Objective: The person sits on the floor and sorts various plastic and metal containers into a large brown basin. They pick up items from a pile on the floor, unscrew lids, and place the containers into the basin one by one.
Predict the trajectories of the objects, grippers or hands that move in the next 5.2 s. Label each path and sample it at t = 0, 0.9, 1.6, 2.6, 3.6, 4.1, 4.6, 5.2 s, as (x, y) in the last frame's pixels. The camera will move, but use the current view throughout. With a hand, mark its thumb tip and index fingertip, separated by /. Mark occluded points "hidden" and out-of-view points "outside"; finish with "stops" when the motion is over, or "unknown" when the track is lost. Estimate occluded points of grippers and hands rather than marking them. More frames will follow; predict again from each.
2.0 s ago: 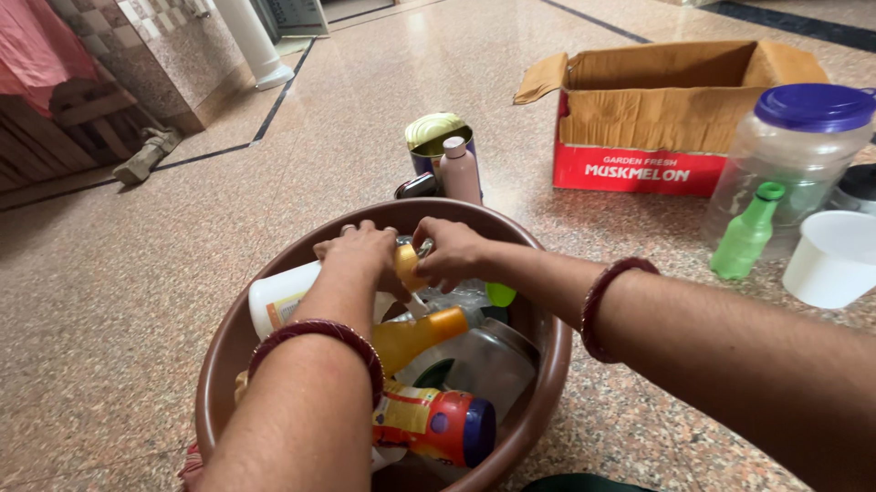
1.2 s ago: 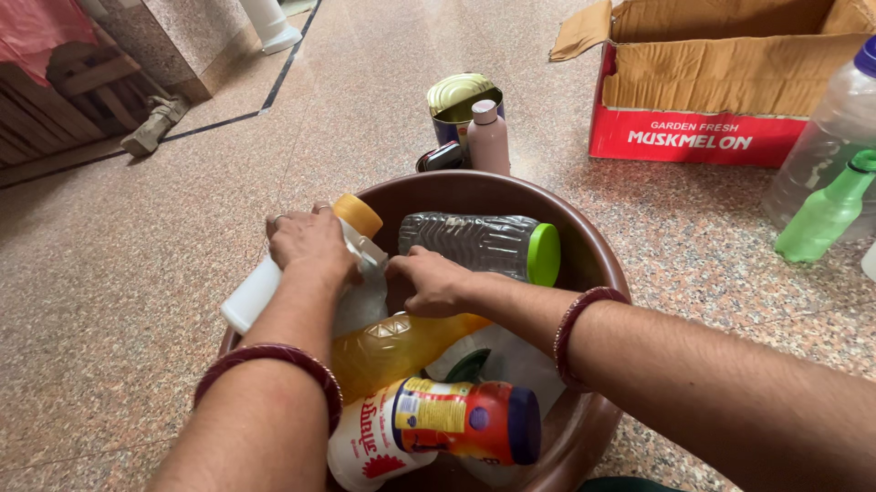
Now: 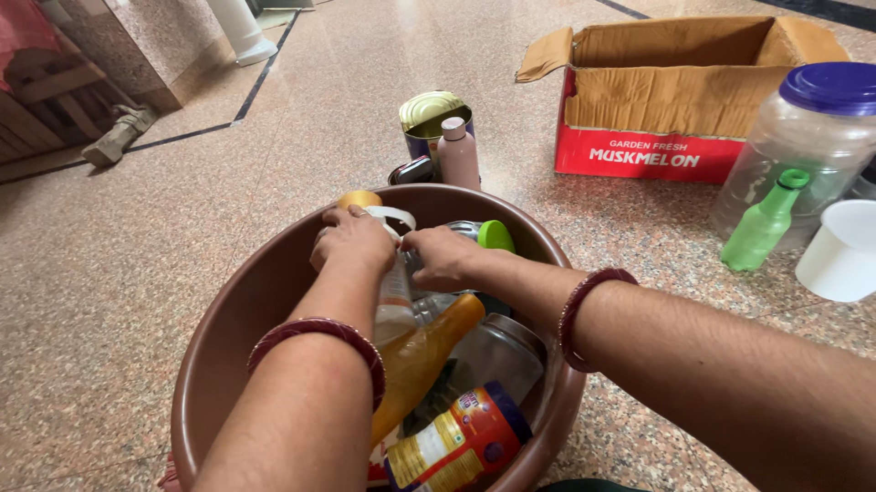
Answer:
white plastic jar with gold cap: (383, 267) (380, 299) stops
white plastic tub: (840, 251) (840, 251) (840, 251) (840, 251) outside (817, 281) (619, 262) (521, 298)
left hand: (397, 249)/(347, 208) (580, 194)/(577, 189) (769, 239)/(784, 224) (864, 254)/(844, 218) (872, 236)/(807, 240) (745, 223)/(696, 233) (626, 222)/(558, 211) (509, 305)/(470, 283)
right hand: (418, 275)/(405, 251) (607, 194)/(601, 198) (803, 244)/(808, 213) (856, 279)/(868, 245) (857, 266)/(862, 259) (767, 227)/(764, 234) (634, 200)/(630, 200) (500, 254)/(506, 252)

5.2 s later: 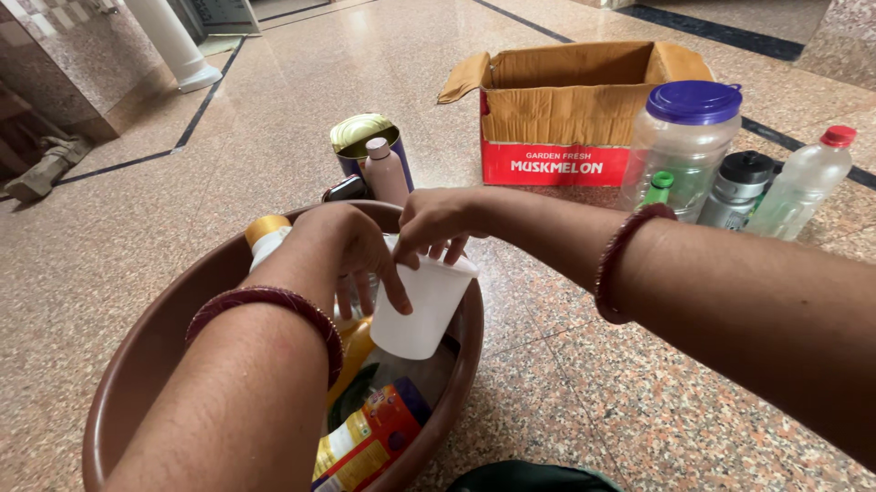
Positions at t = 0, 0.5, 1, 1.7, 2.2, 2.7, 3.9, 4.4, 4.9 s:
small green bottle: (657, 194) (657, 194) (657, 194) (657, 194) (657, 194) (657, 194) (608, 269) (596, 265) (580, 272)
left hand: (412, 309)/(389, 292) (399, 311)/(376, 272) (403, 286)/(380, 258) (476, 214)/(466, 197) (593, 211)/(579, 201) (635, 227)/(617, 187) (586, 300)/(582, 270) (592, 314)/(576, 290) (567, 287)/(562, 269)
right hand: (406, 261)/(415, 259) (404, 268)/(386, 250) (402, 261)/(391, 251) (514, 215)/(507, 201) (633, 197)/(626, 166) (668, 218)/(654, 169) (607, 303)/(583, 268) (609, 311)/(580, 283) (577, 298)/(581, 277)

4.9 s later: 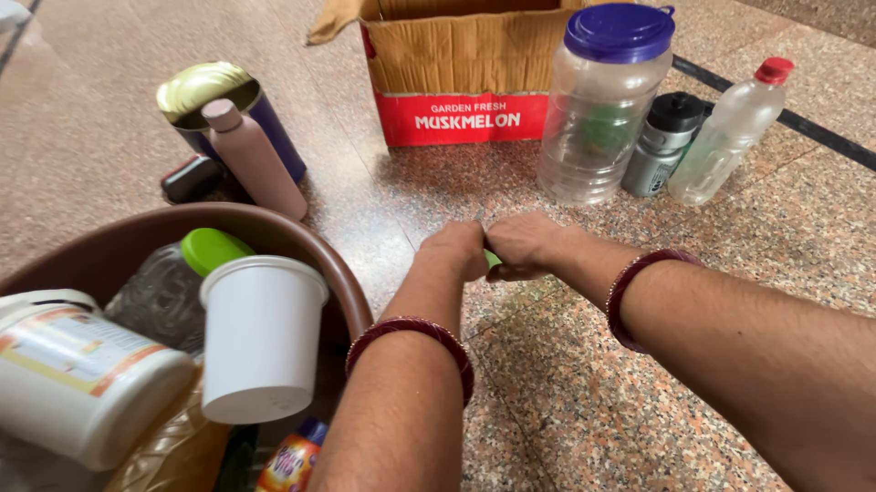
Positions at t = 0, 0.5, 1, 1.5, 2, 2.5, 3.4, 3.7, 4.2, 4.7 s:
small green bottle: (491, 256) (364, 189) (213, 191) (97, 260) (112, 248) (139, 240) stops
large clear jar with purple lid: (602, 105) (602, 105) (602, 105) (602, 105) (602, 105) (602, 105) (602, 105) (602, 105) (587, 109) (576, 118)
left hand: (481, 269)/(476, 246) (381, 211)/(354, 165) (198, 201)/(174, 171) (173, 252)/(151, 222) (197, 251)/(152, 206) (253, 195)/(202, 152) (586, 166)/(585, 145) (602, 111)/(601, 28) (561, 137)/(540, 37) (563, 133)/(509, 62)
right hand: (492, 281)/(497, 255) (387, 200)/(360, 167) (205, 240)/(177, 174) (166, 278)/(145, 208) (177, 268)/(153, 193) (290, 220)/(262, 185) (631, 127)/(642, 66) (656, 115)/outside (613, 110)/(603, 31) (554, 142)/(579, 25)

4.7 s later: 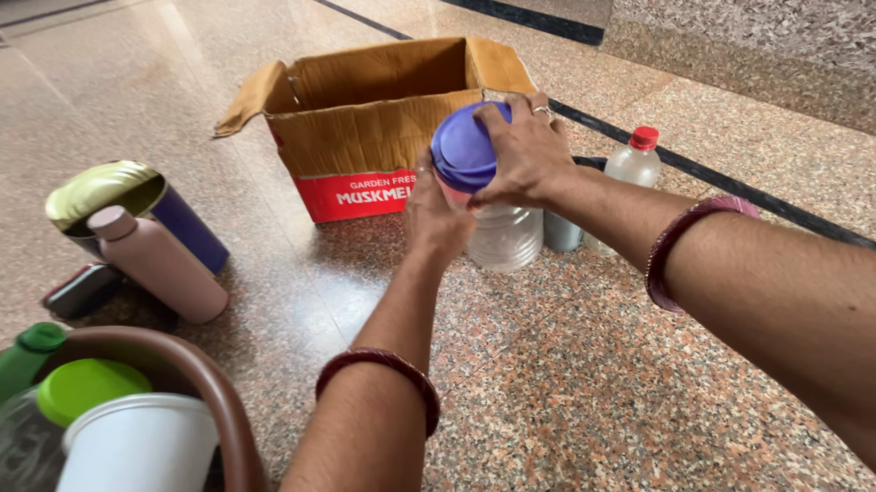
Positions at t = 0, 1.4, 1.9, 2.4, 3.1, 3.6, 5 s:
large clear jar with purple lid: (490, 191) (153, 289) outside outside outside outside outside
left hand: (480, 205)/(421, 144) (121, 393)/(21, 175) outside outside outside/(88, 342) (223, 445)/(200, 343) (596, 195)/(590, 130)
right hand: (473, 214)/(480, 108) (176, 83)/(274, 138) outside/(123, 283) outside/(79, 303) (116, 410)/(156, 324) (190, 322)/(220, 292) (610, 188)/(630, 116)

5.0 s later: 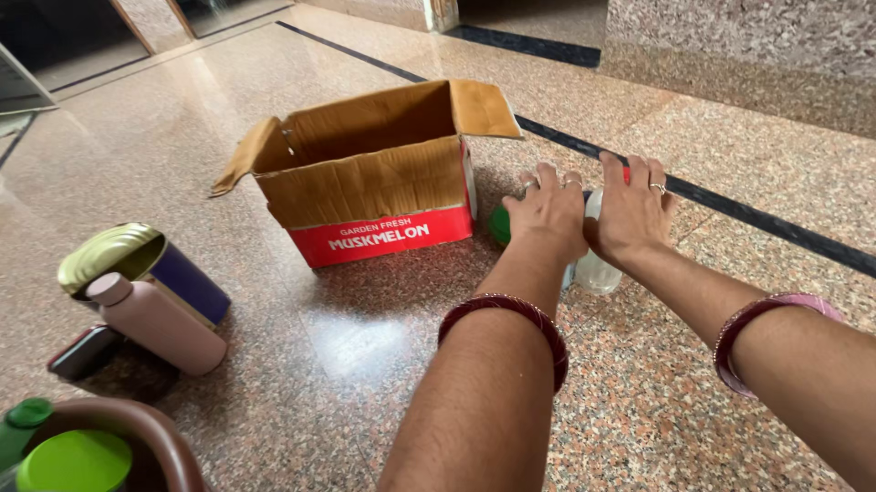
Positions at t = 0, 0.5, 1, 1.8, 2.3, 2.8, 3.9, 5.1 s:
clear bottle with red cap: (600, 246) (599, 263) (514, 313) outside outside (12, 472) outside outside
grey sports bottle with black lid: (569, 271) (569, 271) (569, 271) (569, 271) (569, 271) (569, 271) (569, 271) (553, 301)
left hand: (579, 238)/(568, 173) (581, 249)/(575, 189) (553, 262)/(527, 192) (105, 341)/(122, 256) (41, 454)/(73, 399) (118, 390)/(130, 356) (497, 275)/(495, 220) (526, 330)/(520, 273)
right hand: (597, 228)/(611, 155) (592, 205)/(593, 191) (530, 196)/(555, 201) (92, 268)/(133, 274) (95, 387)/(112, 374) (143, 367)/(164, 350) (520, 257)/(524, 192) (537, 294)/(548, 242)

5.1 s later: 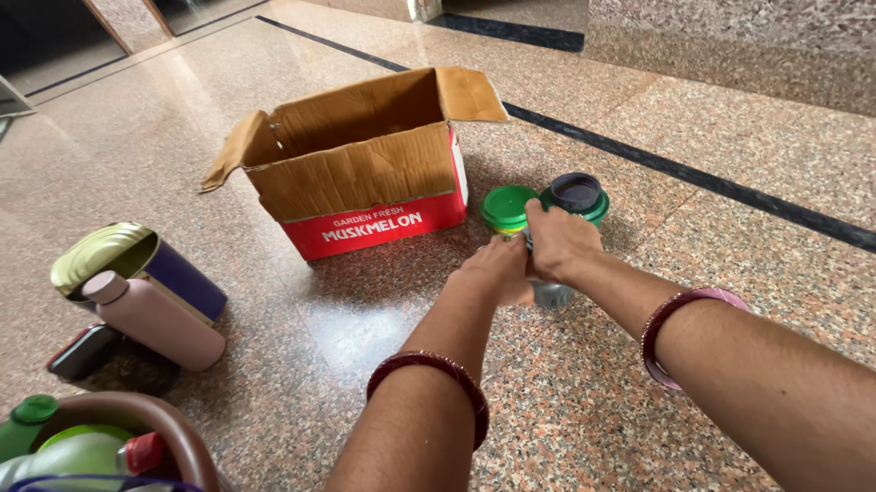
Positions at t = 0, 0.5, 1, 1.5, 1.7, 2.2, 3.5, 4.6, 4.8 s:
grey sports bottle with black lid: (549, 273) (426, 324) (216, 346) outside outside outside outside hidden hidden
left hand: (524, 304)/(516, 250) (455, 293)/(435, 202) (311, 272)/(270, 145) (72, 353)/outside outside outside (259, 326)/(256, 306) (518, 252)/(522, 215) (526, 252)/(532, 210)
right hand: (534, 270)/(542, 219) (434, 236)/(465, 249) (266, 190)/(332, 239) (8, 230)/(106, 279) outside/(46, 314) outside (304, 263)/(335, 259) (559, 222)/(566, 175) (565, 219)/(566, 172)

